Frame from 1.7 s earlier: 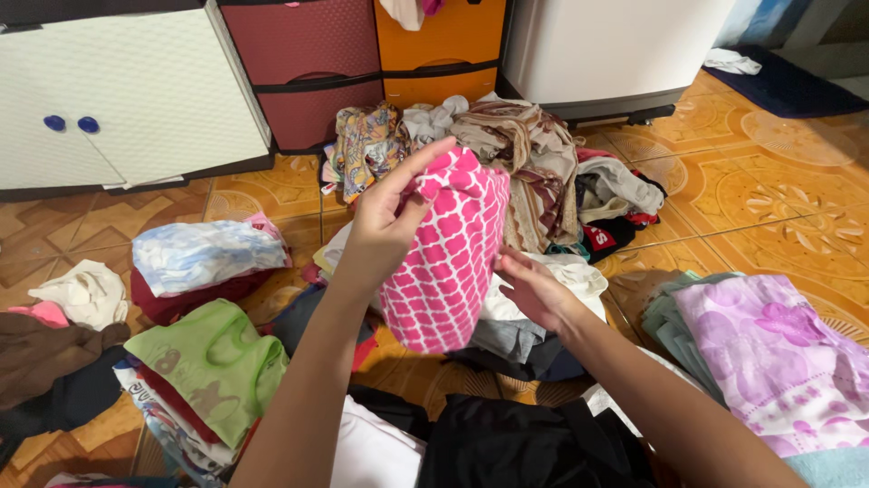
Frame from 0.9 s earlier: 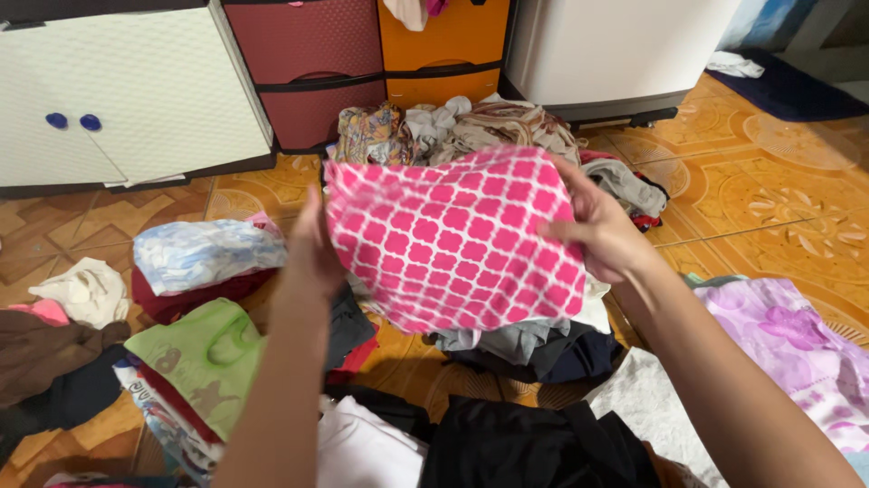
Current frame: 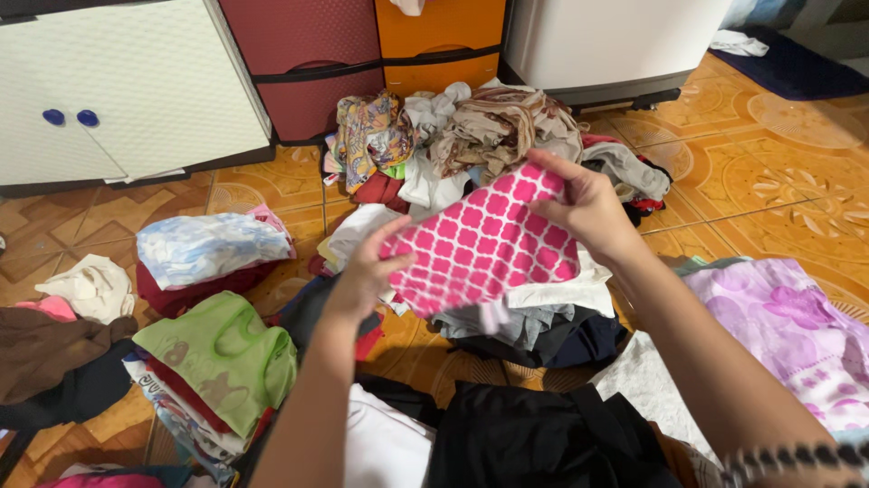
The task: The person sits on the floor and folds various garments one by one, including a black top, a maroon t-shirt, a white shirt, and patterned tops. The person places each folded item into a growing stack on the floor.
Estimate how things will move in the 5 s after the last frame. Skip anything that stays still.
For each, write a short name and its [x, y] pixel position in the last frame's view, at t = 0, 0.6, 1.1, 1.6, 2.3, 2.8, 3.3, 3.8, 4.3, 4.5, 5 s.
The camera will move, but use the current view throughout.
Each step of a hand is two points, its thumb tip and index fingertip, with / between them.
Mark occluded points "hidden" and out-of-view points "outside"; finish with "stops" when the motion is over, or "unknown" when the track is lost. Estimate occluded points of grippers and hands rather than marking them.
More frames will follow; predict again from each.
pink and white lattice-patterned garment: [482, 244] [472, 246] [448, 298] [335, 431] [368, 441] [317, 390] stops
camouflage top with teal trim: [576, 241] [576, 241] [576, 241] [576, 241] [576, 241] [576, 241] [576, 241] [567, 242] [608, 208] [647, 201] [637, 223]
left hand: [418, 259]/[411, 224] [399, 242]/[390, 220] [334, 235]/[339, 224] [289, 217]/[294, 202] [420, 243]/[422, 235] [510, 266]/[512, 246] [572, 296]/[563, 253] [573, 315]/[567, 272] [568, 309]/[569, 273] [604, 266]/[581, 231] [588, 217]/[581, 204]
right hand: [531, 209]/[526, 156] [544, 205]/[553, 193] [430, 264]/[418, 233] outside outside [559, 242]/[551, 232] [602, 256]/[606, 226] [584, 256]/[576, 250] [628, 211]/[627, 197] [660, 178]/[661, 154] [704, 174]/[686, 169]

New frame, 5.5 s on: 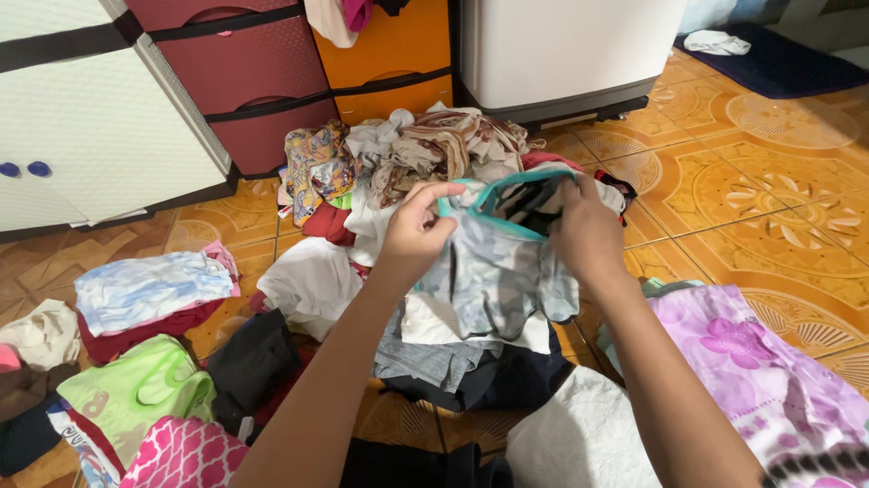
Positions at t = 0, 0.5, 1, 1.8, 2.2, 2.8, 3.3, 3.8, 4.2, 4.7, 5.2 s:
camouflage top with teal trim: [500, 260] [524, 244] [513, 277] [493, 283] [488, 325] [492, 324] [484, 323] [472, 327] [437, 265] [412, 286] [418, 280]
left hand: [450, 224]/[460, 194] [500, 289]/[499, 269] [485, 271]/[470, 259] [426, 353]/[432, 306] [424, 350]/[427, 338] [435, 345]/[431, 322] [434, 349]/[440, 335] [431, 309]/[430, 306] [328, 222]/[332, 214] [330, 216]/[337, 217] [383, 211]/[393, 208]
right hand: [561, 223]/[567, 187] [532, 213]/[543, 128] [539, 223]/[514, 149] [586, 250]/[572, 239] [587, 303]/[572, 292] [591, 294]/[589, 289] [553, 275]/[542, 265] [518, 284]/[504, 266] [567, 228]/[560, 215] [527, 268]/[539, 272] [476, 261]/[458, 279]

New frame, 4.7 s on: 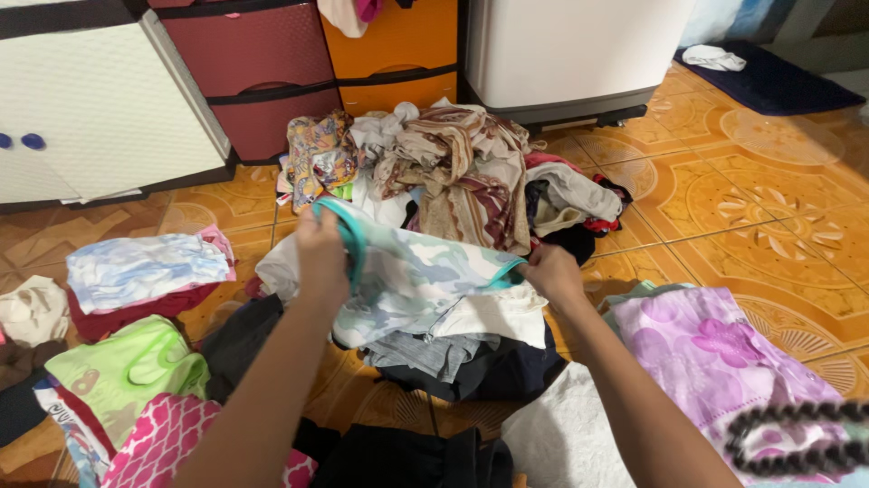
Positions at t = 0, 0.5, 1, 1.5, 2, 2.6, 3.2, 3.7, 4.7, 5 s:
camouflage top with teal trim: [407, 278] [414, 271] [427, 259] [427, 261] [415, 275] [430, 257] [444, 271] [456, 253] [447, 292] [438, 249]
left hand: [328, 203]/[336, 204] [382, 200]/[392, 197] [373, 186]/[380, 183] [349, 203]/[355, 196] [361, 201]/[363, 176] [394, 161]/[388, 139] [342, 212]/[338, 205] [336, 244]/[365, 242] [327, 225]/[322, 215] [432, 233]/[431, 220]
right hand: [521, 265]/[533, 270] [471, 257]/[453, 273] [471, 260]/[455, 262] [507, 231]/[513, 220] [499, 350]/[481, 344] [466, 297]/[437, 313] [554, 230]/[545, 240] [569, 197]/[567, 165] [535, 208]/[532, 209] [442, 238]/[449, 239]

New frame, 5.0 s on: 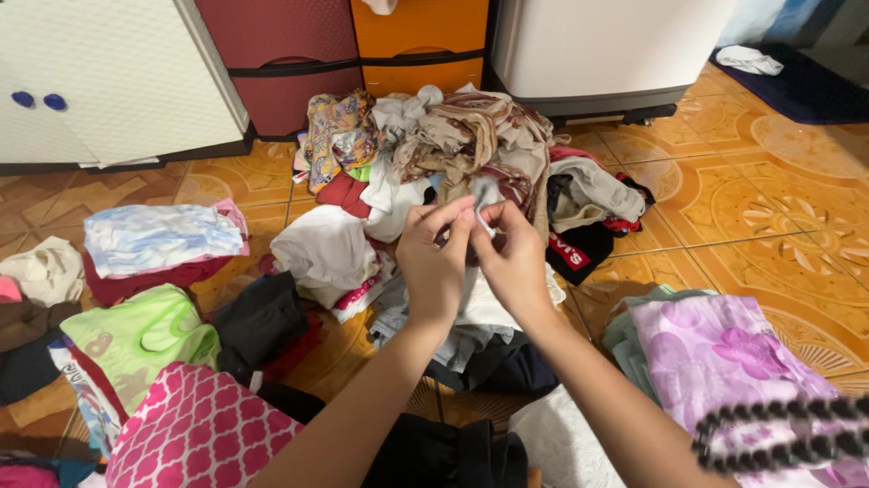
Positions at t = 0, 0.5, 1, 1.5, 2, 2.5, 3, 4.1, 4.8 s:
camouflage top with teal trim: [468, 237] [401, 278] [307, 264] [159, 305] [158, 368] [148, 344] stops
left hand: [466, 219]/[465, 207] [330, 209]/[341, 199] [180, 237]/[188, 220] outside [65, 265]/[61, 232] [202, 296]/[199, 286] [327, 255]/[335, 249] [477, 340]/[497, 278] [471, 343]/[497, 284]
right hand: [474, 226]/[480, 227] [439, 229]/[450, 229] [395, 201]/[403, 200] [159, 308]/[161, 299] [171, 370]/[200, 346] [282, 327]/[283, 297] [401, 285]/[399, 253] [535, 275]/[542, 236] [570, 247]/[566, 243]

